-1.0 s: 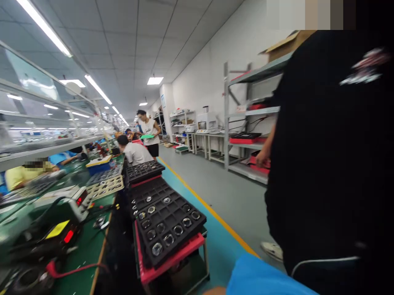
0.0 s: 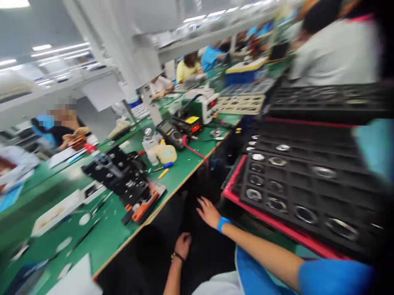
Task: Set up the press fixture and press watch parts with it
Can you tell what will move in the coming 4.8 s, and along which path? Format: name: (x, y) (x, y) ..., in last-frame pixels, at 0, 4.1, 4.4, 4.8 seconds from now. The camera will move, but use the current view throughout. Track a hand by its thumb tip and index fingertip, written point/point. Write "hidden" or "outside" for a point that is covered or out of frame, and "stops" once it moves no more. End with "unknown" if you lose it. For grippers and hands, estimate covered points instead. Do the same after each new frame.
flat black tool with metal tip: hidden (180, 202) (188, 201) (184, 200)
left hand: (197, 231)/(195, 234) (179, 208)/(172, 201) (186, 209)/(183, 200) (183, 209)/(179, 200)
right hand: (198, 209)/(197, 201) (197, 179)/(190, 180) (198, 181)/(193, 180) (195, 182)/(188, 181)

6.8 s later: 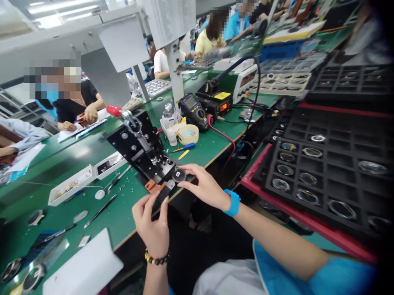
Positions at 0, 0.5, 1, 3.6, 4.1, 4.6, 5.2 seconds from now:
round black watch case: (179, 175) (170, 174) (174, 173) hidden (169, 178) stops
flat black tool with metal tip: (164, 193) (150, 191) (153, 190) (150, 191) (154, 190) stops
left hand: (164, 199)/(158, 193) (152, 194)/(149, 186) (152, 197)/(151, 190) (149, 200)/(149, 196) (151, 201)/(151, 198) (153, 201)/(149, 194) (152, 194)/(147, 192)
right hand: (178, 183)/(178, 168) (168, 178)/(168, 175) (169, 176)/(173, 179) unknown

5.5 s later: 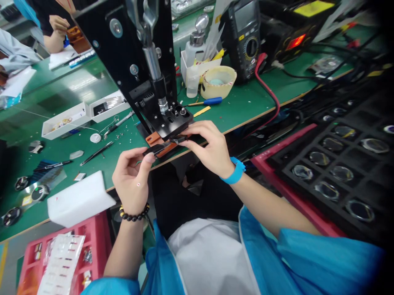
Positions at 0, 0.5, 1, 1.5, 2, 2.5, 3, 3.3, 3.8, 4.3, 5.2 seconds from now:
round black watch case: (179, 139) (211, 143) (204, 158) (194, 181) (190, 183) (184, 182) (183, 185) (183, 186) (185, 184) (185, 184) (182, 187)
flat black tool with metal tip: (156, 148) (185, 164) (127, 159) stops
left hand: (151, 155)/(145, 150) (172, 175)/(173, 168) (137, 178)/(134, 173) (193, 187)/(195, 178) (195, 195)/(189, 172) (189, 192)/(185, 173) (185, 193)/(180, 181) (185, 194)/(179, 184) (187, 191)/(177, 181) (184, 190)/(178, 181) (182, 189)/(178, 183)
right hand: (181, 142)/(183, 136) (221, 138)/(213, 138) (210, 155)/(203, 148) (201, 181)/(196, 171) (195, 188)/(194, 174) (192, 187)/(187, 174) (189, 191)/(185, 177) (188, 193)/(184, 178) (190, 186)/(196, 162) (190, 186)/(192, 165) (188, 191)/(183, 177)

